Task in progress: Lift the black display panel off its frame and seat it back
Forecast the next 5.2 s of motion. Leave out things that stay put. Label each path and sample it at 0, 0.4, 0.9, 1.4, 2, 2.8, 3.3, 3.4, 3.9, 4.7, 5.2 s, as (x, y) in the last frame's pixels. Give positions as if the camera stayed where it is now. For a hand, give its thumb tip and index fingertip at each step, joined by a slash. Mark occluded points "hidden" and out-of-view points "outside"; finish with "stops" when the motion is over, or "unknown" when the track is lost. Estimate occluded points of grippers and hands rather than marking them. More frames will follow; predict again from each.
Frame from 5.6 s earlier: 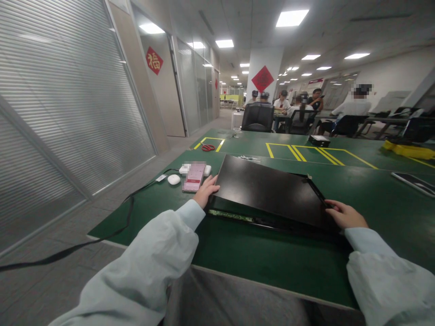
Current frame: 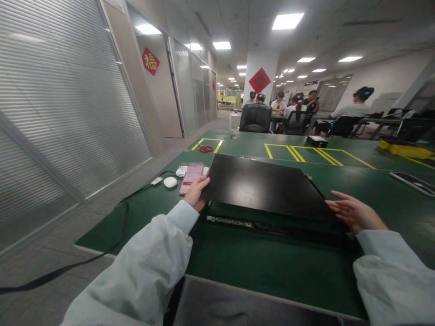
black display panel: (263, 186) (260, 185) (265, 191) (268, 196) (266, 195) (267, 196) stops
left hand: (211, 178)/(207, 178) (212, 178)/(208, 177) (218, 185)/(213, 183) (220, 192)/(218, 191) (220, 194)/(217, 192) (220, 197)/(217, 193) (220, 197)/(218, 193) (219, 198)/(218, 194) (220, 192)/(218, 190) (215, 198)/(215, 195) (214, 198)/(215, 196)
right hand: (333, 204)/(330, 193) (331, 199)/(335, 193) (335, 198)/(338, 194) (336, 202)/(336, 197) (335, 203)/(332, 197) (334, 204)/(330, 206) stops

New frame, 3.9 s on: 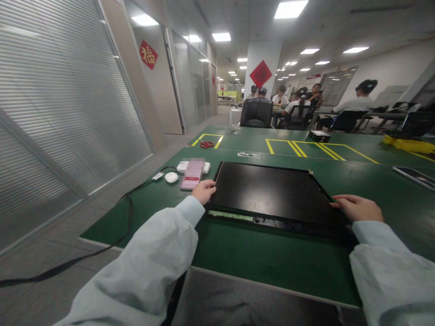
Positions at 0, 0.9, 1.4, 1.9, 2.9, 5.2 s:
left hand: (221, 187)/(220, 185) (217, 193)/(216, 190) (216, 193)/(217, 190) (214, 191)/(218, 187) (213, 194)/(219, 188) (217, 190)/(220, 182)
right hand: (338, 199)/(334, 200) (338, 201)/(333, 201) (339, 201)/(333, 201) (341, 201)/(333, 199) (326, 203)/(321, 201) (329, 203)/(323, 202)

